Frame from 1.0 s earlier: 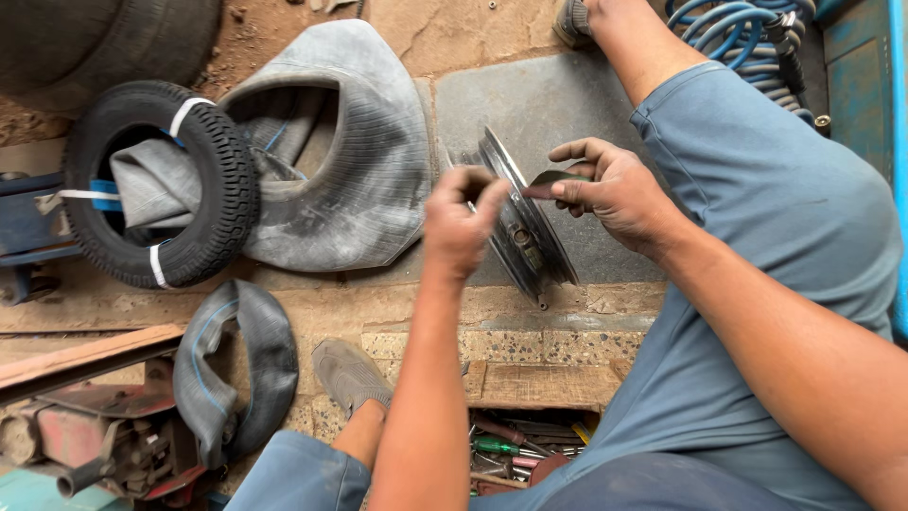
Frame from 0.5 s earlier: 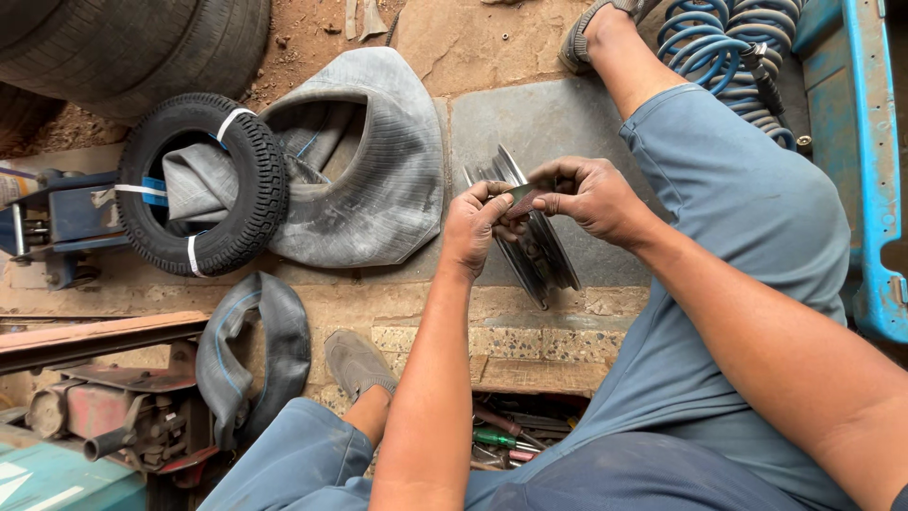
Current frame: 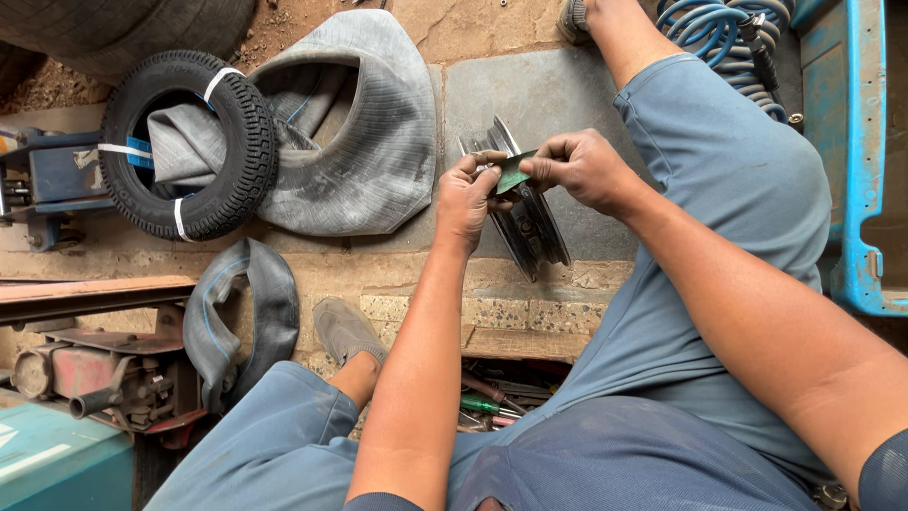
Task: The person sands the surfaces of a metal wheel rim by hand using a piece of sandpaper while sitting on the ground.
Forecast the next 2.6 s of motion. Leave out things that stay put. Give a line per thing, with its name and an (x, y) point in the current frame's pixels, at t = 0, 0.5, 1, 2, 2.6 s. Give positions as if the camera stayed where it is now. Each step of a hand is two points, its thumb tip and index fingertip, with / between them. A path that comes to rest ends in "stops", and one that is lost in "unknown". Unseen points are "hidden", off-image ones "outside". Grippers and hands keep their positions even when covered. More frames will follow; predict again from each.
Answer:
left hand: (498, 166)/(503, 157) (510, 166)/(513, 164) stops

